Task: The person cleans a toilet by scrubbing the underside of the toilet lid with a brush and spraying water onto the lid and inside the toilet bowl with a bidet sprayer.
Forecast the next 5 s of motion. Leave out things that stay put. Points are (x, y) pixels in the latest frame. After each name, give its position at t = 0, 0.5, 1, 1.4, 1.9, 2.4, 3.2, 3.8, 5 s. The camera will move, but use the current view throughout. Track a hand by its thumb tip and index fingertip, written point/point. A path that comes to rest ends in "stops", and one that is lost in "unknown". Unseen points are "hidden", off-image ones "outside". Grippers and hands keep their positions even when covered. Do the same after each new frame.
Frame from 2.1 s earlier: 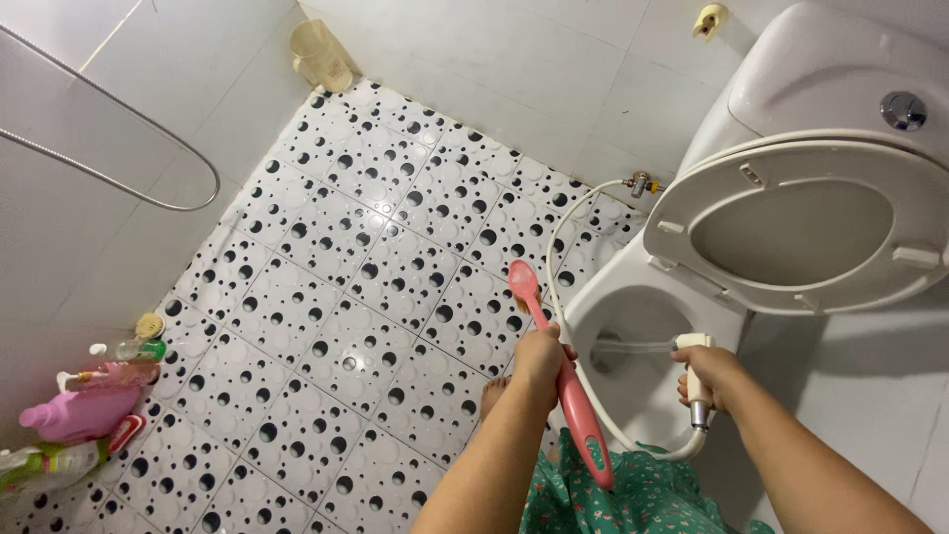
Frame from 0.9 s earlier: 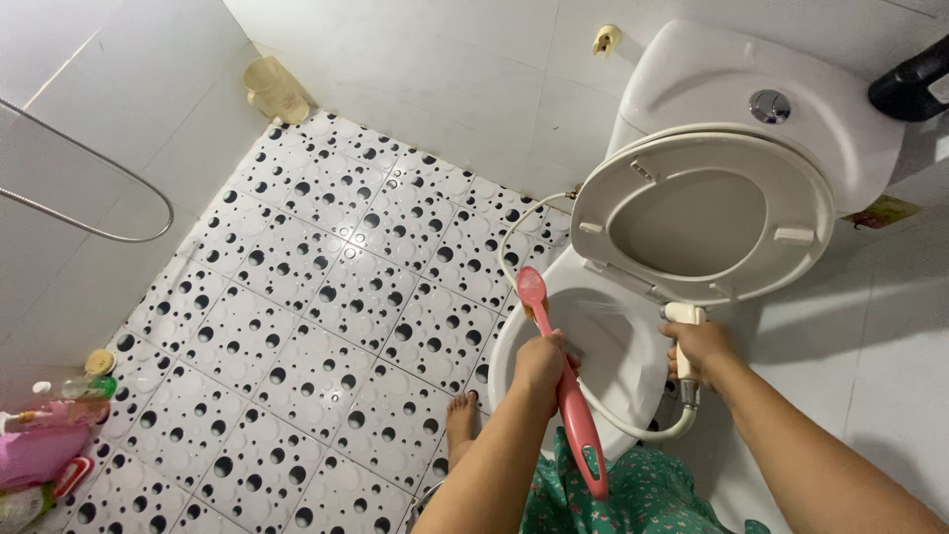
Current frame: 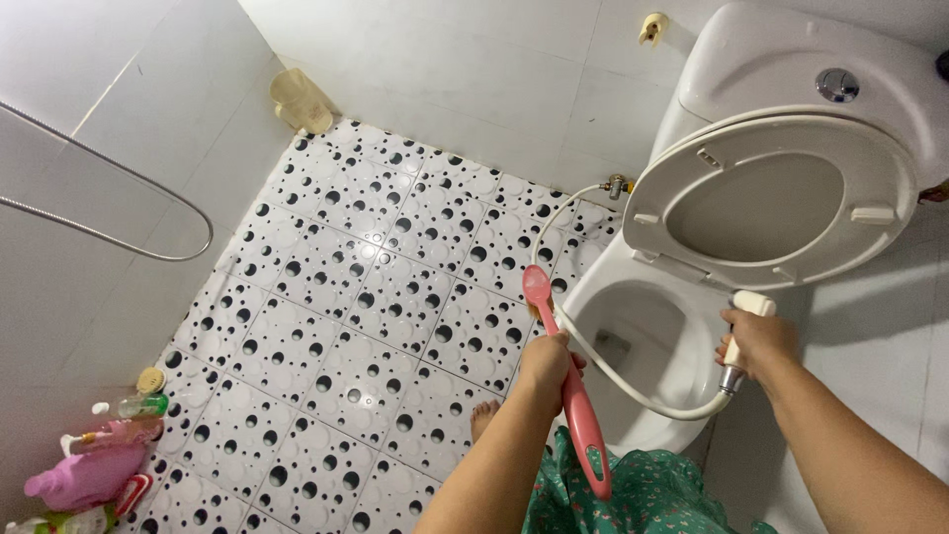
pink toilet brush: (569, 381) (544, 375) (539, 379) (589, 374) (627, 365) (629, 369) (618, 370) (564, 356) (520, 350)
white bidet sprayer: (740, 335) (713, 356) (714, 424) (780, 388) (721, 326) (725, 337) (731, 339) (711, 324) (673, 343)
left hand: (562, 331)/(571, 346) (541, 324)/(551, 341) (538, 326)/(548, 344) (585, 321)/(594, 334) (616, 313)/(624, 324) (615, 318)/(627, 333) (607, 319)/(619, 332) (559, 308)/(567, 322) (528, 303)/(534, 310)
right hand: (724, 317)/(738, 318) (697, 336)/(707, 347) (694, 404)/(708, 416) (767, 371)/(784, 383) (698, 311)/(706, 318) (698, 327)/(708, 335) (709, 325)/(715, 331) (691, 305)/(697, 314) (653, 327)/(663, 337)

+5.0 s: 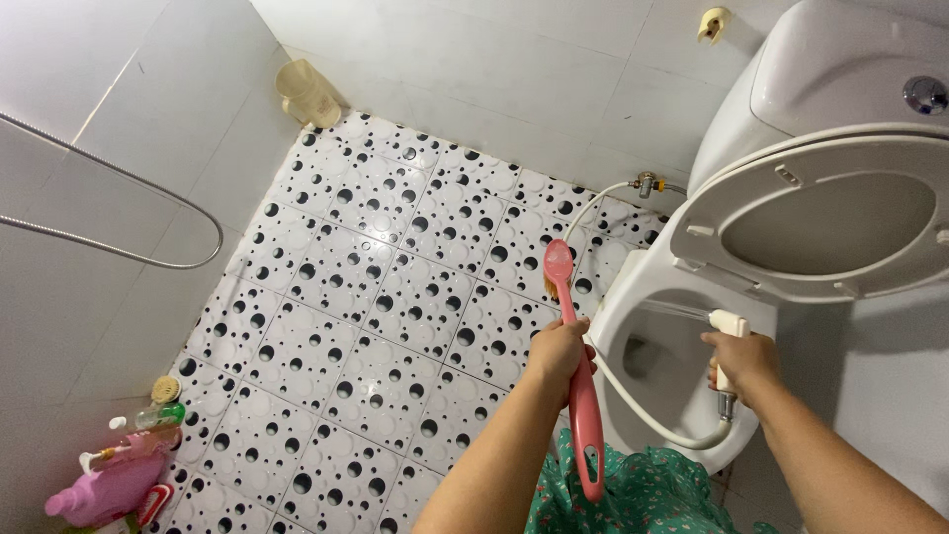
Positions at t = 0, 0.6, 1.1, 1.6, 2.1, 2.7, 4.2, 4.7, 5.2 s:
pink toilet brush: (577, 369) (642, 371) (689, 374) (684, 372) (690, 373) (686, 380) (564, 374) (583, 372) (647, 373)
white bidet sprayer: (728, 355) (800, 362) (817, 358) (777, 338) (858, 370) (782, 343) (783, 403) (752, 341) (758, 358)
left hand: (585, 320)/(589, 326) (645, 323)/(645, 324) (704, 330)/(693, 329) (695, 329)/(684, 325) (701, 330)/(689, 324) (689, 331)/(678, 328) (569, 328)/(573, 330) (589, 327)/(589, 326) (650, 327)/(650, 329)
right hand: (707, 338)/(716, 347) (781, 343)/(788, 347) (800, 339)/(808, 345) (751, 322)/(757, 331) (843, 352)/(853, 359) (757, 328)/(762, 333) (768, 387)/(789, 394) (728, 327)/(735, 337) (730, 347)/(737, 358)

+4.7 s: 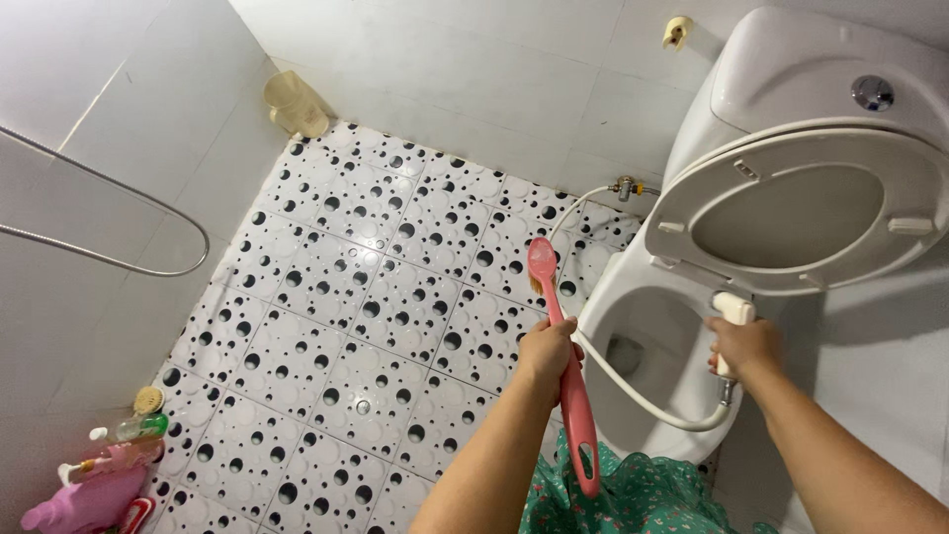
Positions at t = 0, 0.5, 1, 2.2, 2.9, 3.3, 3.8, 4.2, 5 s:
pink toilet brush: (568, 366) (630, 367) (654, 363) (620, 368) (525, 308) (512, 290) (539, 310) (610, 356) (651, 393)
white bidet sprayer: (731, 337) (738, 354) (768, 319) (809, 361) (672, 358) (672, 316) (678, 329) (762, 343) (816, 415)
left hand: (573, 322)/(573, 322) (631, 322)/(632, 325) (653, 315)/(649, 312) (620, 324)/(618, 324) (531, 270)/(534, 275) (519, 257)/(519, 260) (542, 275)/(541, 279) (612, 320)/(608, 319) (655, 352)/(647, 348)
right hand: (708, 323)/(715, 334) (711, 344)/(718, 354) (750, 302)/(758, 308) (796, 342)/(806, 352) (657, 344)/(670, 351) (656, 301)/(670, 311) (657, 316)/(668, 327) (747, 321)/(754, 331) (793, 393)/(800, 396)

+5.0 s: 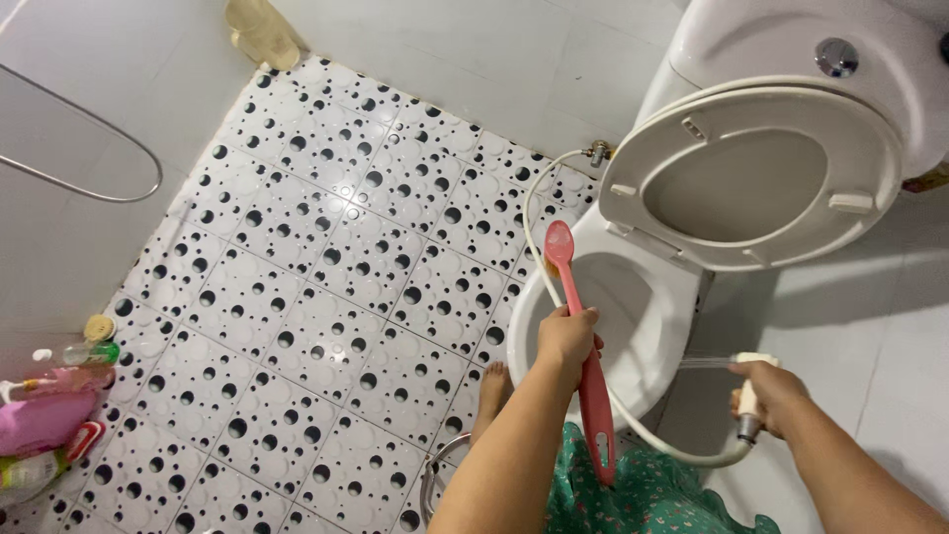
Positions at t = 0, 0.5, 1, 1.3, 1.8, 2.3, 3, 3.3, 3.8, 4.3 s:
pink toilet brush: (586, 352) (528, 338) (525, 336) (526, 333) (554, 339) (586, 349) (546, 320) (498, 283) (449, 232) (473, 164)
white bidet sprayer: (752, 390) (699, 322) (721, 334) (727, 318) (693, 344) (741, 323) (716, 318) (630, 237) (557, 115) (583, 39)
left hand: (594, 311)/(589, 308) (534, 298)/(535, 296) (530, 296)/(534, 297) (529, 295)/(529, 295) (552, 299)/(550, 298) (588, 307)/(589, 311) (550, 281)/(548, 281) (505, 244)/(506, 245) (447, 190)/(452, 195) (475, 126)/(474, 137)
right hand: (732, 367)/(740, 371) (682, 306)/(688, 308) (700, 318)/(706, 325) (716, 303)/(724, 307) (666, 335)/(676, 343) (725, 306)/(731, 315) (694, 308)/(704, 322) (611, 235)/(620, 239) (526, 120)/(550, 129) (560, 63)/(586, 57)

